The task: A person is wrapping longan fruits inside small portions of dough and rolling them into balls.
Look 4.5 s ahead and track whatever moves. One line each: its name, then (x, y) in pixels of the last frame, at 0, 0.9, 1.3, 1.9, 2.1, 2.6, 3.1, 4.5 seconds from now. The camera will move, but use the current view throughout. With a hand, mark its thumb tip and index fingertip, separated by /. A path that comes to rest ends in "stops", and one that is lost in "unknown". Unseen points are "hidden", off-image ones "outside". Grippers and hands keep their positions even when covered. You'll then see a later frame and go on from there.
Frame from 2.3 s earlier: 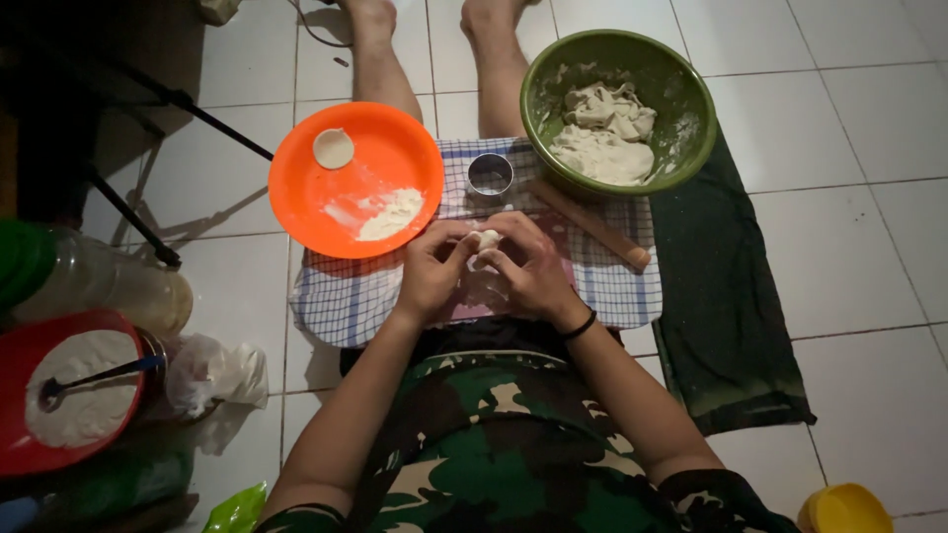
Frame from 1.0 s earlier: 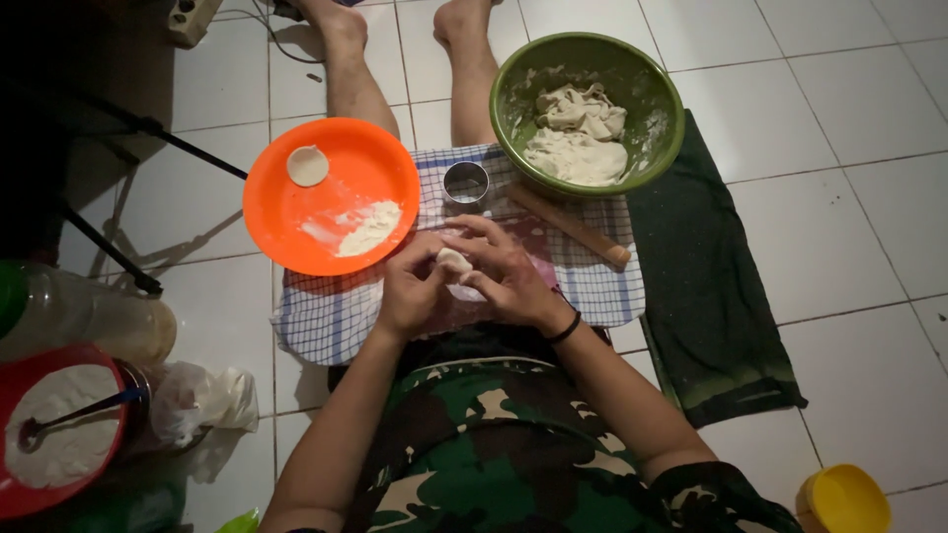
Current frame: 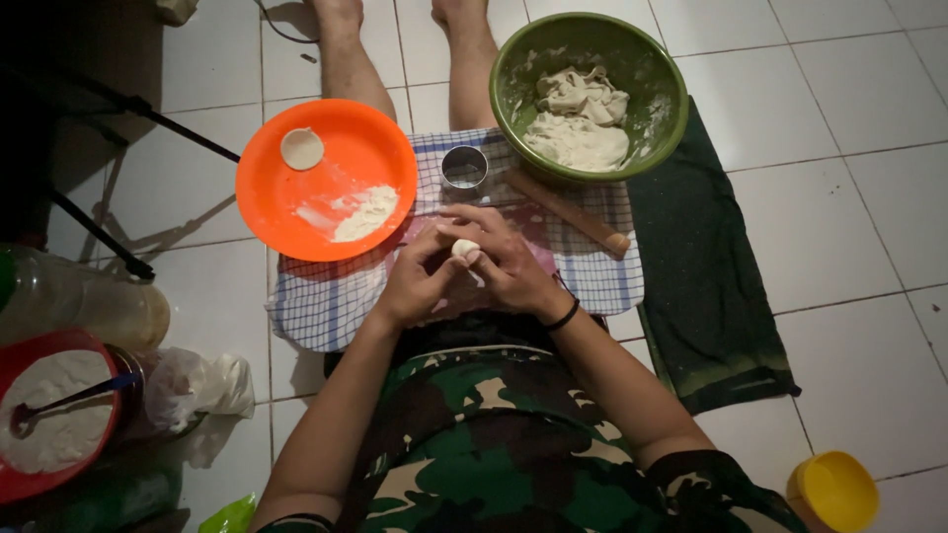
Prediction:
left hand: (469, 263)/(474, 244) (461, 244)/(469, 249) (471, 252)/(471, 253) (457, 242)/(458, 252) (456, 240)/(463, 255) (470, 258)/(468, 236) (459, 242)/(464, 253) (451, 239)/(459, 240)
right hand: (463, 256)/(434, 228) (469, 242)/(453, 220) (464, 240)/(455, 236) (450, 269)/(432, 221) (460, 265)/(441, 233) (468, 241)/(461, 234) (462, 258)/(454, 219) (454, 271)/(450, 215)

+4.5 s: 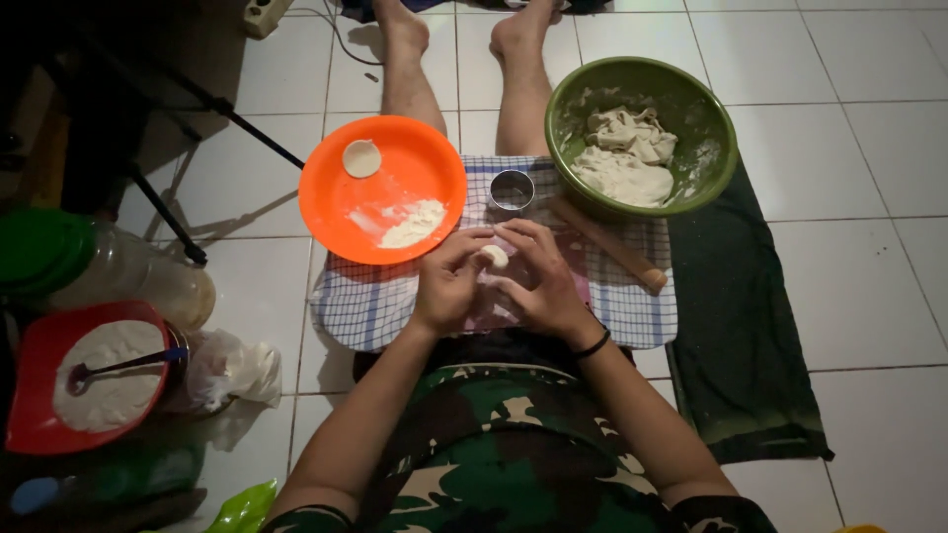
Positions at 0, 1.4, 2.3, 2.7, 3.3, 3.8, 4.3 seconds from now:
left hand: (493, 254)/(500, 255) (505, 263)/(504, 245) (515, 268)/(509, 255) (512, 270)/(513, 238) (500, 258)/(501, 237) (505, 259)/(499, 231) (493, 253)/(491, 241)
right hand: (492, 285)/(494, 230) (490, 270)/(496, 234) (494, 273)/(495, 241) (512, 258)/(508, 234) (503, 256)/(499, 225) (497, 259)/(503, 243) (492, 275)/(502, 224)

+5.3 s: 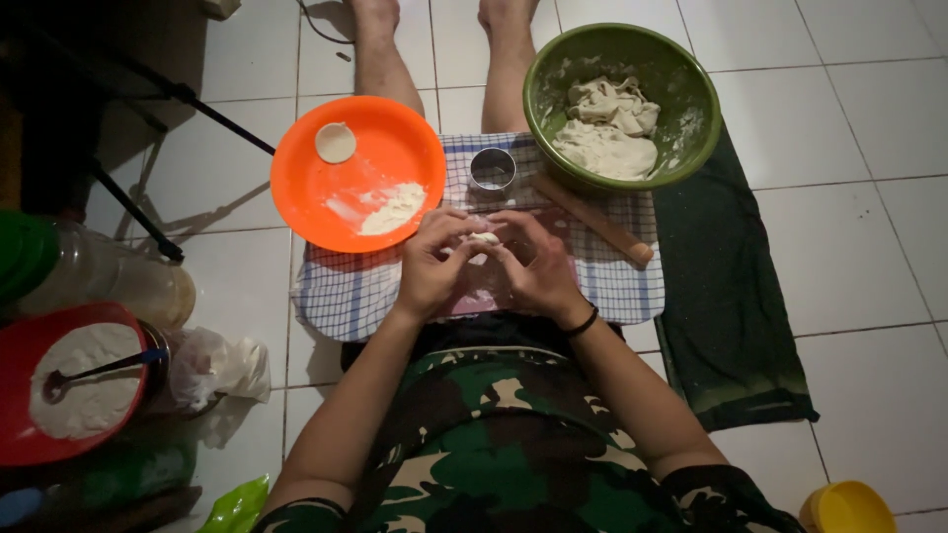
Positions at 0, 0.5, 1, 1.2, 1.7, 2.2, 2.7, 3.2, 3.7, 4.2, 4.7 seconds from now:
small piece of white dough: (483, 240) (475, 241) (492, 225) (488, 234) (491, 235) (492, 242) (502, 225) (494, 229) (487, 233) (504, 242) (487, 231)
right hand: (485, 249)/(487, 215) (474, 261)/(483, 198) (499, 232)/(496, 219) (494, 239)/(493, 230) (490, 248)/(493, 233) (487, 252)/(488, 243) (506, 228)/(501, 223) (489, 243)/(492, 231) (490, 241)/(487, 235) (496, 247)/(496, 242) (499, 239)/(485, 235)

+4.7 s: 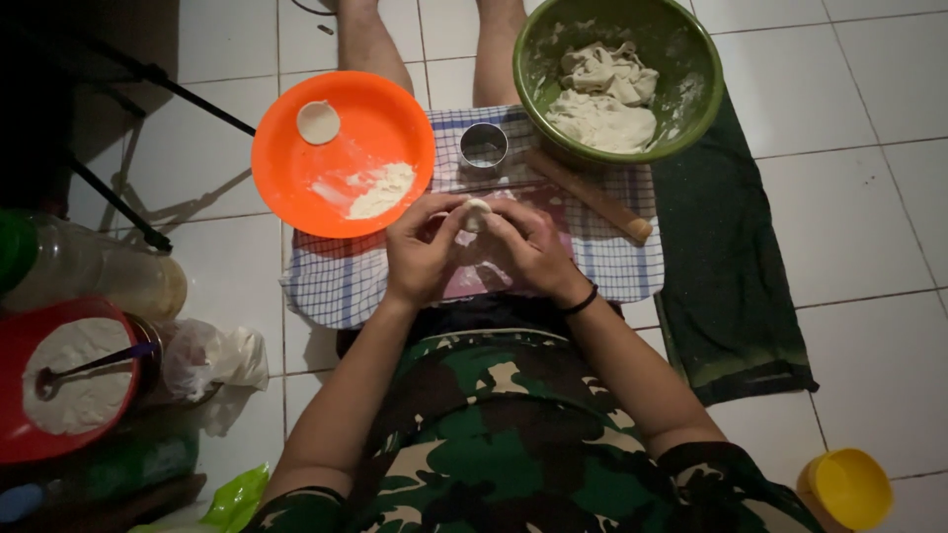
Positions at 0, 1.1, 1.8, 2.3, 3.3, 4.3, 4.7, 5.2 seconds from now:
small piece of white dough: (476, 210) (479, 224) (474, 216) (485, 218) (462, 208) (477, 224) (493, 252) (492, 259)
left hand: (468, 210)/(464, 196) (472, 213)/(466, 194) (466, 207)/(461, 193) (475, 209)/(471, 197) (446, 200)/(440, 191) (473, 220)/(470, 206) (486, 245)/(486, 225) (489, 253)/(489, 240)
right hand: (488, 218)/(473, 214) (483, 222)/(480, 211) (479, 225)/(481, 194) (478, 232)/(485, 176) (493, 252)/(497, 155) (488, 221)/(486, 206) (488, 230)/(491, 224) (490, 239)/(494, 234)

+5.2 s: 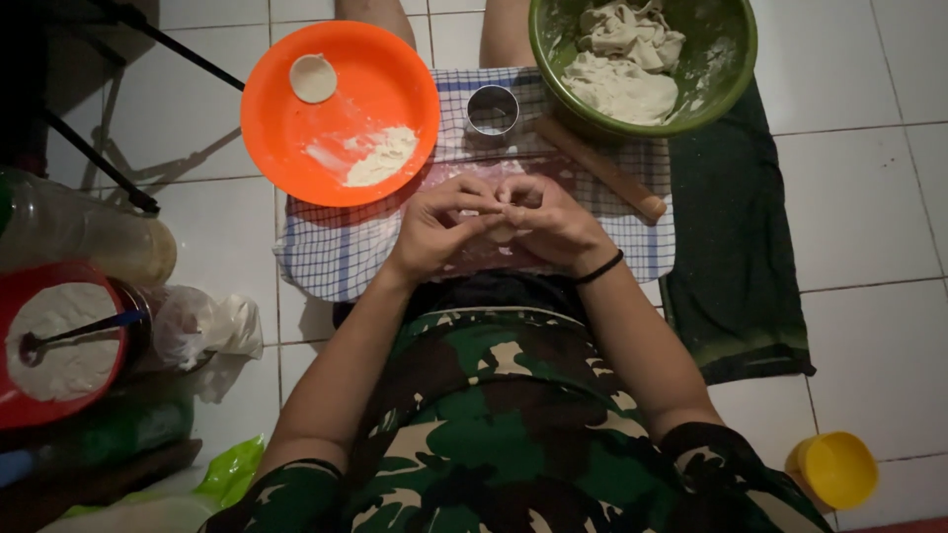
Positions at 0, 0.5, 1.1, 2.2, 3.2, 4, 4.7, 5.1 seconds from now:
small piece of white dough: (501, 228) (500, 230) (497, 235) (487, 184) (481, 175) (501, 179) (490, 185) (488, 179)
left hand: (499, 222)/(499, 208) (499, 226)/(497, 211) (499, 232)/(496, 216) (485, 193)/(468, 142) (479, 181)/(470, 152) (487, 190)/(486, 182) (479, 181)/(483, 179) (476, 176)/(482, 176)
right hand: (499, 207)/(503, 202) (494, 214)/(500, 210) (489, 224)/(494, 211) (496, 189)/(504, 156) (497, 186)/(502, 150) (493, 184)/(494, 178) (478, 204)/(491, 177) (487, 195)/(491, 176)

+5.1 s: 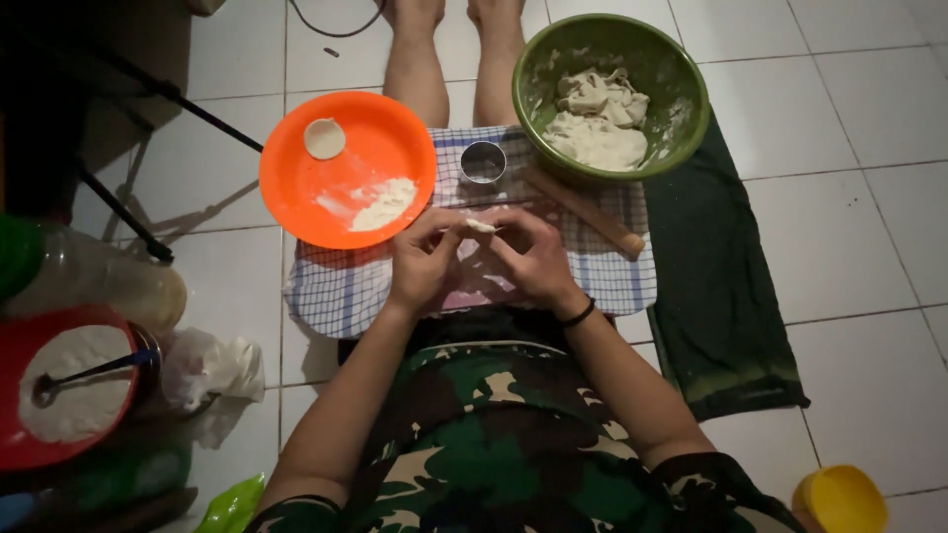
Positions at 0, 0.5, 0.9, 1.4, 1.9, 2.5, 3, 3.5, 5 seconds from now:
left hand: (468, 224)/(473, 224) (472, 226)/(471, 220) (471, 221)/(472, 225) (471, 222)/(470, 200) (466, 218)/(470, 212) (472, 222)/(474, 216) (469, 223)/(472, 217) (469, 233)/(462, 219) (319, 199)/(289, 182)

